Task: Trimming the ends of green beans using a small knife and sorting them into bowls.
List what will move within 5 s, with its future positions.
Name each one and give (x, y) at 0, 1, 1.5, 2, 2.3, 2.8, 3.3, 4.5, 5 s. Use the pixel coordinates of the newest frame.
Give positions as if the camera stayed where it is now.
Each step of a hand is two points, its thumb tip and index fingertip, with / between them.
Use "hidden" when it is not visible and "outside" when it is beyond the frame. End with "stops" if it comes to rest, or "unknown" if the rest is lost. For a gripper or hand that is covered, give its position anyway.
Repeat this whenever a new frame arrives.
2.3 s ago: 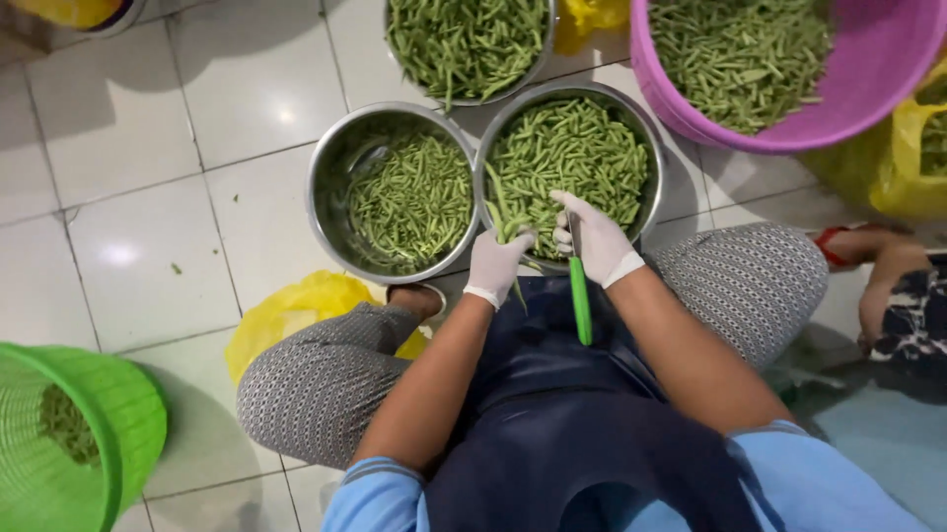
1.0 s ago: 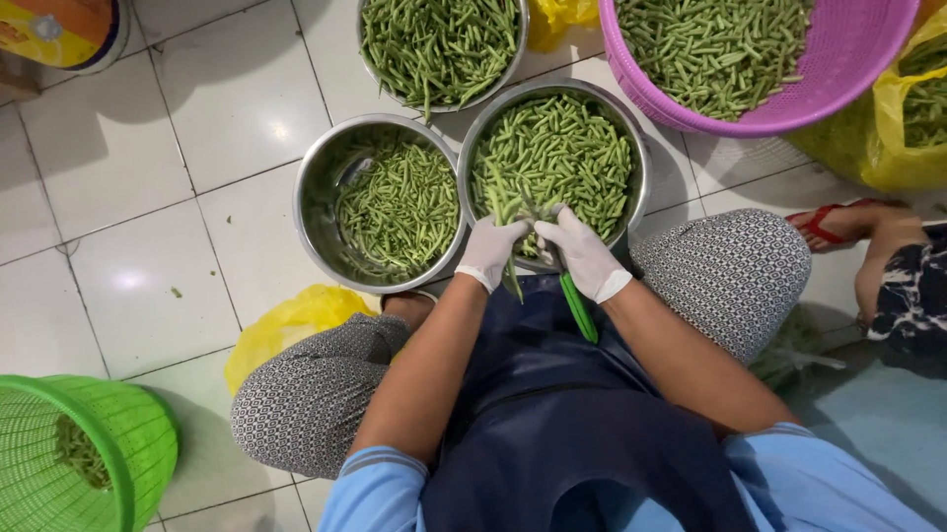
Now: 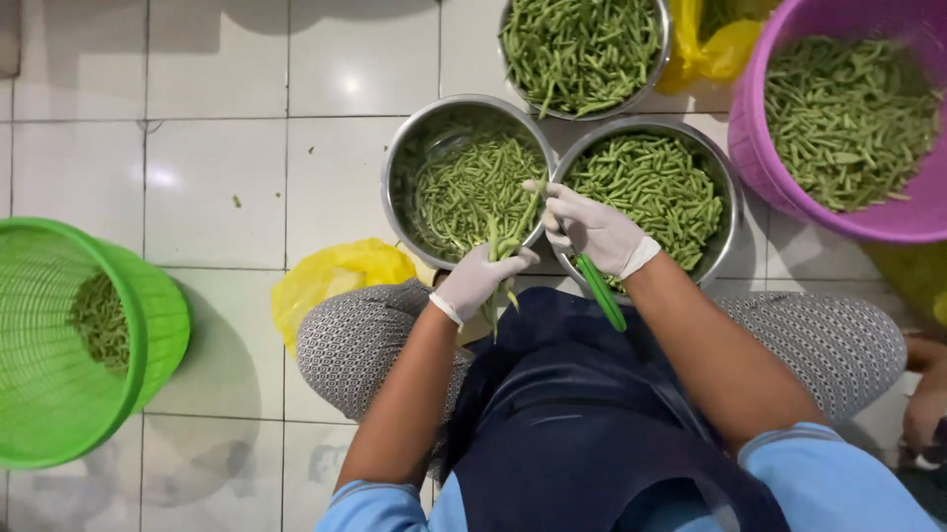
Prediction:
small knife with green handle: (586, 266) (550, 238) (562, 273) (642, 296) stops
handful of whole green beans: (497, 259) (453, 274) (495, 266) (570, 258) (591, 264) (590, 255) (600, 257) (596, 254) (492, 218)
left hand: (537, 263)/(535, 258) (470, 253)/(470, 252) (518, 250)/(512, 246) (597, 257)/(585, 245) (612, 268)/(603, 259) (620, 247)/(608, 248) (641, 249)/(625, 249) (635, 239)/(617, 240) (520, 194)/(510, 197)
right hand: (550, 204)/(530, 186) (497, 181)/(494, 174) (527, 239)/(524, 211) (620, 252)/(622, 233) (637, 243)/(636, 231) (628, 260)/(623, 235) (635, 253)/(630, 242) (631, 252)/(634, 239) (645, 233)/(637, 221)

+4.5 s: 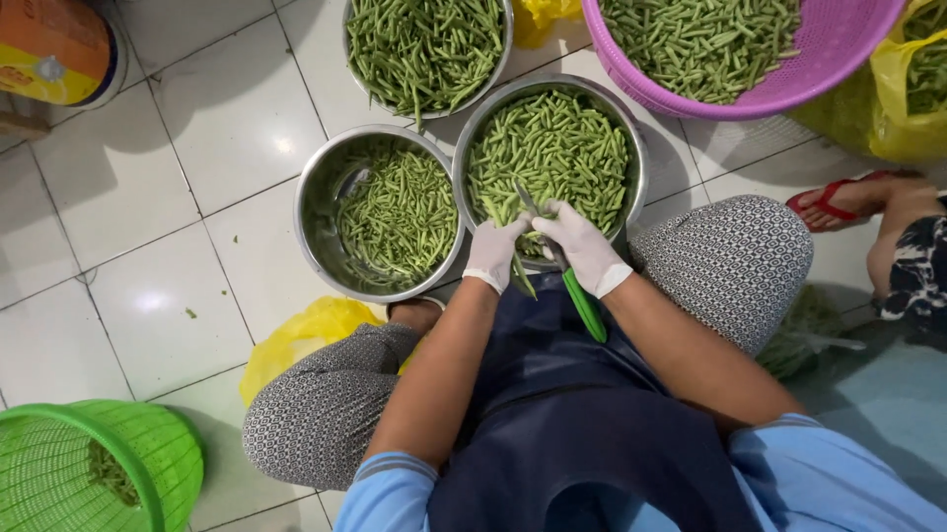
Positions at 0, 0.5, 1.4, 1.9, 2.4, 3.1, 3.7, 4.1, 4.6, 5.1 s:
small knife with green handle: (562, 263) (562, 262) (463, 266) (438, 271) (449, 289) (565, 268) (484, 271) (468, 271) (428, 265) (451, 269)
handful of whole green beans: (507, 236) (403, 240) (391, 285) (386, 297) (399, 286) (479, 257) (403, 272) (399, 284) (414, 297) (398, 284)
left hand: (536, 209)/(525, 214) (415, 209)/(413, 213) (406, 259)/(406, 260) (401, 275)/(400, 277) (412, 257)/(412, 257) (503, 236)/(501, 243) (432, 246)/(431, 242) (414, 257)/(419, 259) (420, 265)/(414, 263) (409, 264)/(403, 259)
right hand: (535, 223)/(536, 208) (536, 202)/(528, 192) (410, 226)/(396, 213) (377, 236)/(378, 230) (400, 278)/(389, 254) (530, 209)/(531, 213) (434, 255)/(412, 231) (421, 252)/(399, 228) (395, 270)/(384, 243) (373, 234)/(394, 256)

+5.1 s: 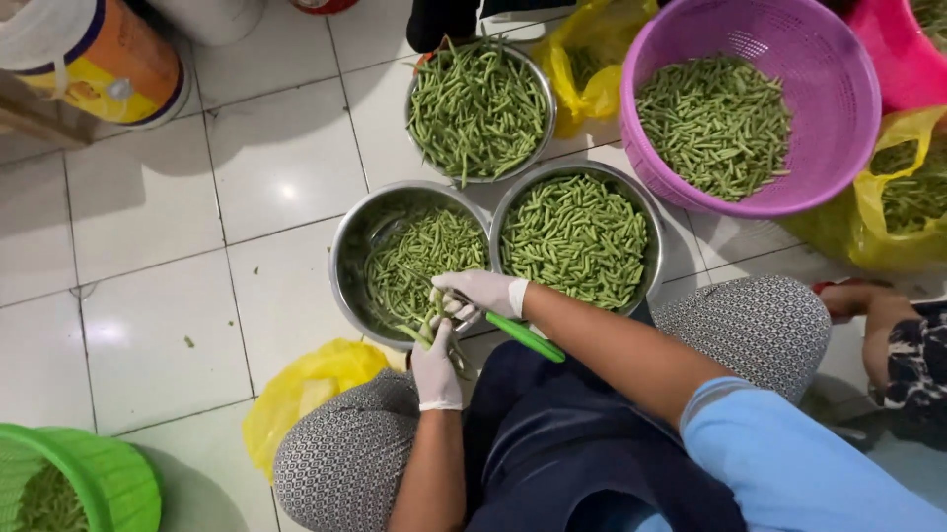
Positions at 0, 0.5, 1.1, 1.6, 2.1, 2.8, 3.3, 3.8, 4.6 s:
small knife with green handle: (497, 319) (480, 291) (545, 316) (580, 330) (606, 332) (552, 322) (547, 357) (537, 334) (543, 314)
handful of whole green beans: (438, 330) (423, 347) (475, 306) (524, 299) (522, 299) (467, 312) (437, 319) (466, 319) (455, 313)
left hand: (448, 312)/(439, 306) (428, 318)/(419, 319) (484, 295)/(477, 290) (550, 282)/(540, 274) (551, 291)/(543, 284) (490, 286)/(484, 285) (425, 288)/(430, 282) (487, 299)/(481, 294) (475, 292)/(470, 284)
right hand: (428, 278)/(443, 301) (443, 260)/(424, 252) (506, 291)/(489, 259) (544, 296)/(544, 267) (583, 263)/(579, 274) (501, 295)/(509, 298) (491, 333)/(492, 337) (472, 297)/(474, 293) (505, 279)/(494, 280)

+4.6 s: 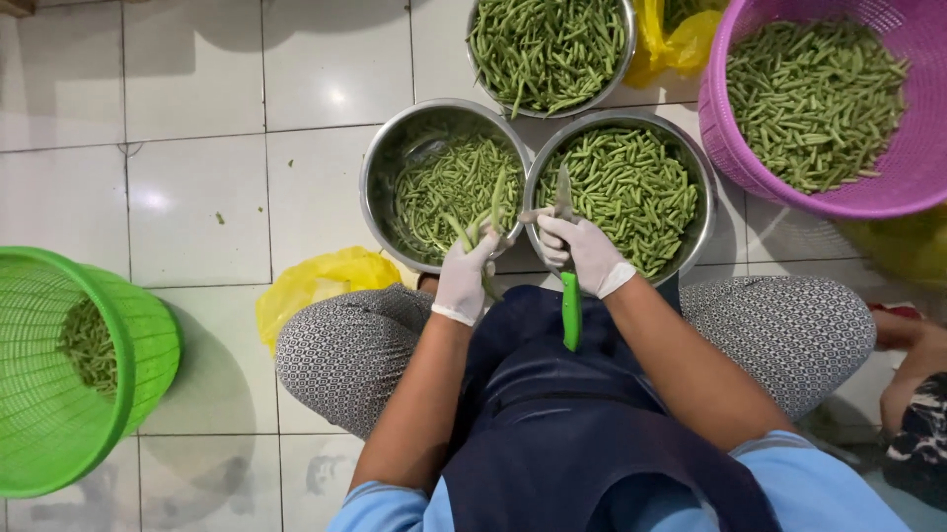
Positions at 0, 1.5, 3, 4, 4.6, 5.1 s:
small knife with green handle: (568, 262) (601, 288) (609, 277) (528, 278) (515, 266) (496, 254)
handful of whole green beans: (479, 241) (548, 244) (520, 258) (436, 240) (440, 241) (442, 258)
left hand: (505, 224)/(501, 215) (569, 251)/(561, 254) (553, 258)/(544, 260) (456, 223)/(459, 210) (453, 240)/(458, 231) (463, 265)/(465, 263)
right hand: (538, 218)/(527, 216) (583, 235)/(585, 227) (597, 227)/(600, 231) (487, 228)/(466, 206) (475, 222)/(464, 194) (454, 213)/(452, 195)

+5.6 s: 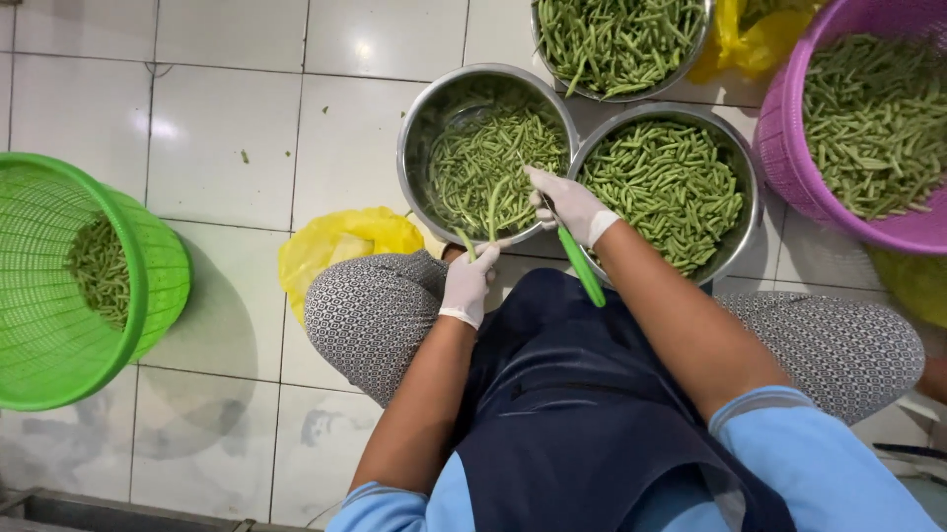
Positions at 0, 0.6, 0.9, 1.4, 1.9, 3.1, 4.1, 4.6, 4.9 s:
small knife with green handle: (567, 241) (630, 275) (649, 276) (650, 283) (649, 287) (646, 279) (530, 201) (556, 222) (560, 221)
handful of whole green beans: (484, 232) (579, 232) (600, 237) (595, 240) (586, 221) (492, 166) (492, 195) (487, 193) (484, 195)
left hand: (500, 241)/(500, 243) (596, 245)/(583, 244) (609, 249)/(594, 246) (604, 251)/(601, 251) (604, 239)/(599, 239) (521, 168)/(504, 162) (498, 203)/(501, 218) (494, 195)/(496, 190) (488, 204)/(494, 183)
right hand: (531, 175)/(522, 164) (610, 228)/(616, 205) (634, 231)/(638, 210) (646, 220)/(646, 215) (632, 236)/(638, 217) (658, 213)/(639, 212) (499, 195)/(499, 154) (503, 152)/(503, 163) (512, 155)/(503, 148)

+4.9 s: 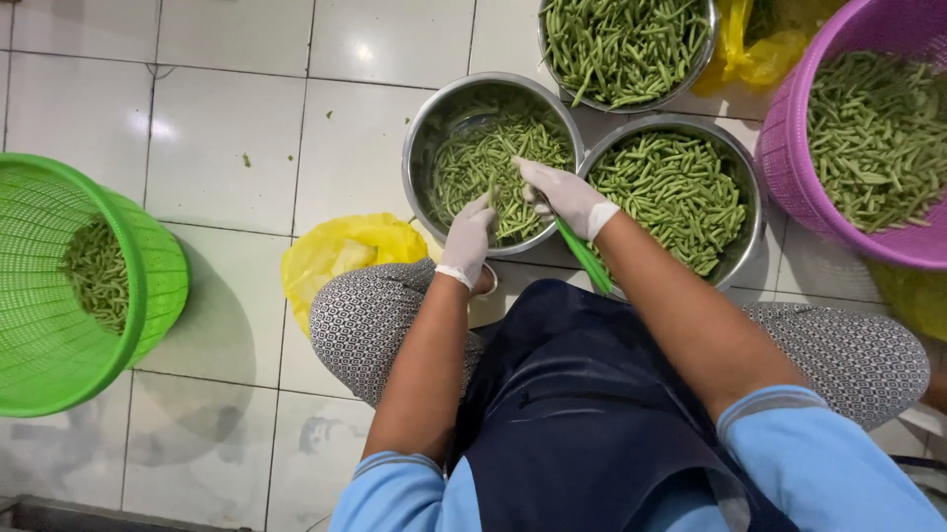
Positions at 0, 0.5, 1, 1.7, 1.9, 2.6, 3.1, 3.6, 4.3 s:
small knife with green handle: (567, 231) (619, 264) (642, 281) (643, 297) (637, 294) (698, 271) (722, 260) (716, 256) (708, 247)
handful of whole green beans: (490, 202) (572, 220) (612, 244) (617, 235) (624, 241) hidden hidden hidden hidden
left hand: (493, 212)/(499, 191) (561, 245)/(562, 237) (603, 258)/(595, 259) (611, 246)/(605, 250) (621, 249)/(608, 247) (548, 222)/(540, 213) (571, 364)/(565, 359) (549, 301)/(544, 300) (540, 296)/(541, 299)
right hand: (520, 164)/(510, 157) (600, 211)/(592, 193) (625, 244)/(633, 224) (627, 249)/(630, 233) (624, 247)/(625, 244) (718, 207)/(694, 207) (717, 200)/(693, 186) (703, 210)/(688, 198) (704, 204)/(685, 202)

